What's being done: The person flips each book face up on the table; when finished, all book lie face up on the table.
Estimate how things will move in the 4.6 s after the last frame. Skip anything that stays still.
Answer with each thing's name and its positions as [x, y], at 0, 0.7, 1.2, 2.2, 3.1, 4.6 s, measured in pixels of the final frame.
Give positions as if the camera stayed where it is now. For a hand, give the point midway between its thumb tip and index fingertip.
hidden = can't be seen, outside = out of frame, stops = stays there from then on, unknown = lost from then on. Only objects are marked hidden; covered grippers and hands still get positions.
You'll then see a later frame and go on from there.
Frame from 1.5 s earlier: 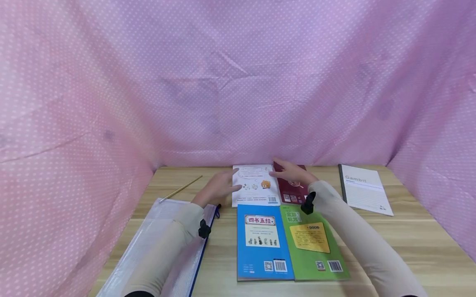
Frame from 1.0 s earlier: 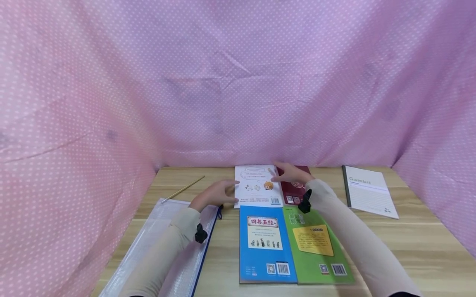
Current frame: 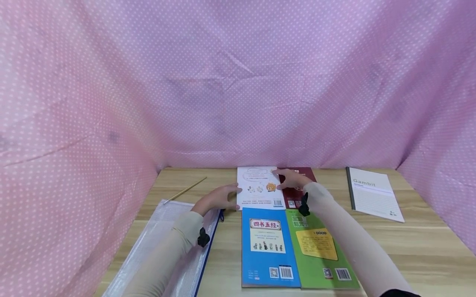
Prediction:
right hand: [273, 180] [269, 180] [270, 179] [270, 177] [272, 175] [272, 166]

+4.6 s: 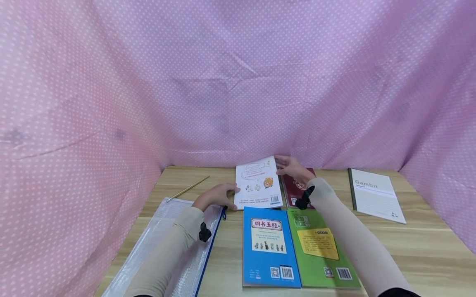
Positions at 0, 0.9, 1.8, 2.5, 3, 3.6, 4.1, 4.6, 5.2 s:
right hand: [275, 165] [273, 163] [274, 165] [275, 163] [275, 162] [270, 158] [267, 157] stops

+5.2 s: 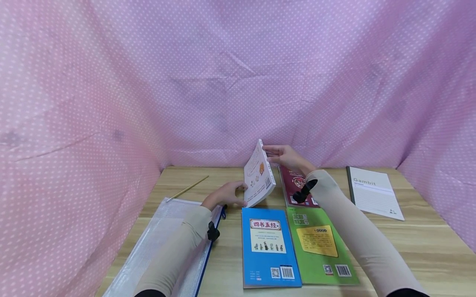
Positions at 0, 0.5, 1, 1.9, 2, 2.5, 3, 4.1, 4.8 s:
white book with cartoon tiger cover: [259, 175] [258, 175] [256, 174] [253, 174] [253, 174] [248, 173] [244, 172] [239, 174] [235, 175]
left hand: [246, 199] [246, 199] [247, 192] [251, 175] [250, 172] [245, 163] [240, 158] [233, 159] [226, 160]
right hand: [264, 154] [261, 154] [259, 153] [254, 153] [254, 153] [248, 154] [243, 157] [239, 166] [237, 171]

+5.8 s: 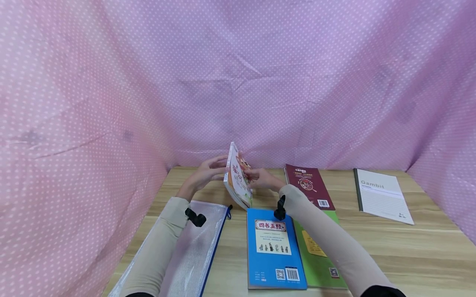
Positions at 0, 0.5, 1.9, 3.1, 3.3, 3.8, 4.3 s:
white book with cartoon tiger cover: [238, 177] [237, 178] [235, 180] [240, 182] [241, 182] [246, 183] [250, 183]
left hand: [226, 164] [224, 165] [215, 173] [218, 177] [219, 178] [224, 180] [227, 181]
right hand: [243, 179] [243, 181] [243, 186] [250, 186] [251, 186] [256, 186] [260, 186]

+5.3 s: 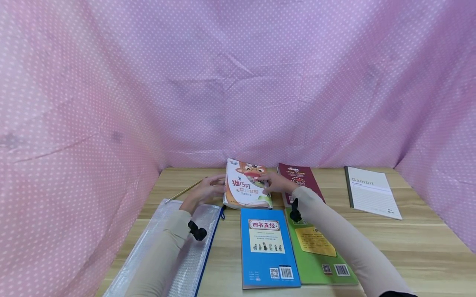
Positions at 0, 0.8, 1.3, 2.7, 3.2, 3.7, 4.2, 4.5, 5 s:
left hand: [224, 183] [227, 188] [226, 189] [226, 190] [226, 189] [228, 190] [228, 191] [228, 191] [236, 184]
right hand: [258, 187] [260, 187] [259, 187] [259, 187] [259, 187] [262, 187] [262, 187] [261, 187] [267, 180]

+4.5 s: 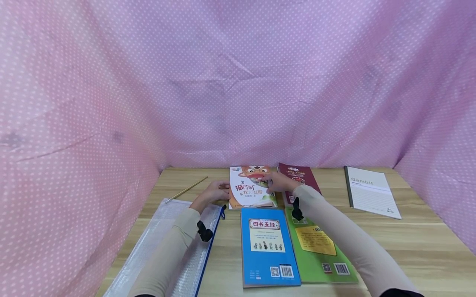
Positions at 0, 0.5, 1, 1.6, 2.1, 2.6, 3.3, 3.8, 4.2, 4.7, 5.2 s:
left hand: [229, 192] [236, 185] [260, 182] [278, 184] [285, 189] [285, 193] stops
right hand: [262, 187] [267, 180] [287, 173] [302, 176] [306, 179] stops

